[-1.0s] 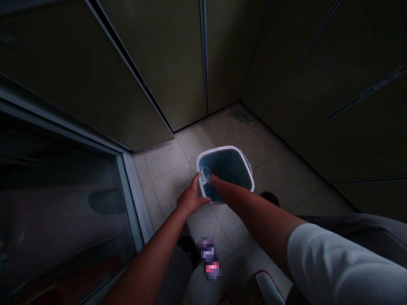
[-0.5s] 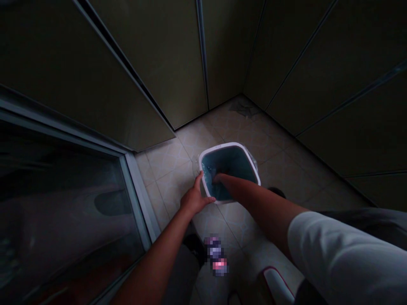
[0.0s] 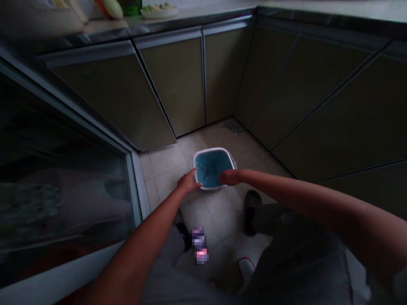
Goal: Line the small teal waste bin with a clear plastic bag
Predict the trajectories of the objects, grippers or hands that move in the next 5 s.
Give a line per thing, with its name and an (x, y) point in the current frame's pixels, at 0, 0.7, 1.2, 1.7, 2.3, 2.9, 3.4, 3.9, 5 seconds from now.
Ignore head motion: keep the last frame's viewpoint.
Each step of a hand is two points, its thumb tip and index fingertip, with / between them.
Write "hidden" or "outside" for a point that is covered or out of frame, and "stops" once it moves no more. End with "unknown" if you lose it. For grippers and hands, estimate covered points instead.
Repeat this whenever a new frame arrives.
white hinged bin rim: (214, 169) (214, 169) (214, 169) (214, 169) (214, 169) (214, 169) (215, 169) (213, 161) (208, 132)
left hand: (203, 184)/(197, 169) (189, 187)/(185, 189) (149, 146)/(130, 164) (195, 155)/(168, 119) (187, 154)/(183, 143) (208, 203)/(209, 200) (206, 207)/(207, 195) (205, 208)/(206, 191) (202, 187)/(205, 180)

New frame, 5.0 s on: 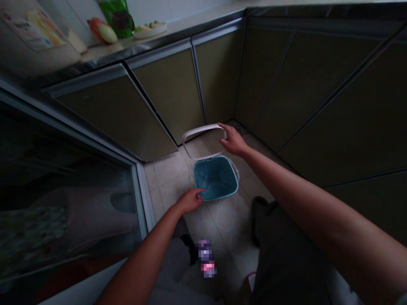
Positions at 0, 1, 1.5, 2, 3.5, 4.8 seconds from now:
clear plastic bag: (216, 178) (214, 178) (215, 190) (244, 251) (229, 246) (218, 218)
left hand: (202, 199)/(206, 191) (193, 183)/(192, 184) (178, 187)/(180, 190) outside/(164, 284) (190, 205)/(191, 199) (174, 185)/(175, 180)
right hand: (222, 140)/(218, 124) (236, 165)/(236, 169) (243, 162)/(243, 173) (336, 263)/(335, 252) (253, 191)/(255, 199) (229, 139)/(233, 130)

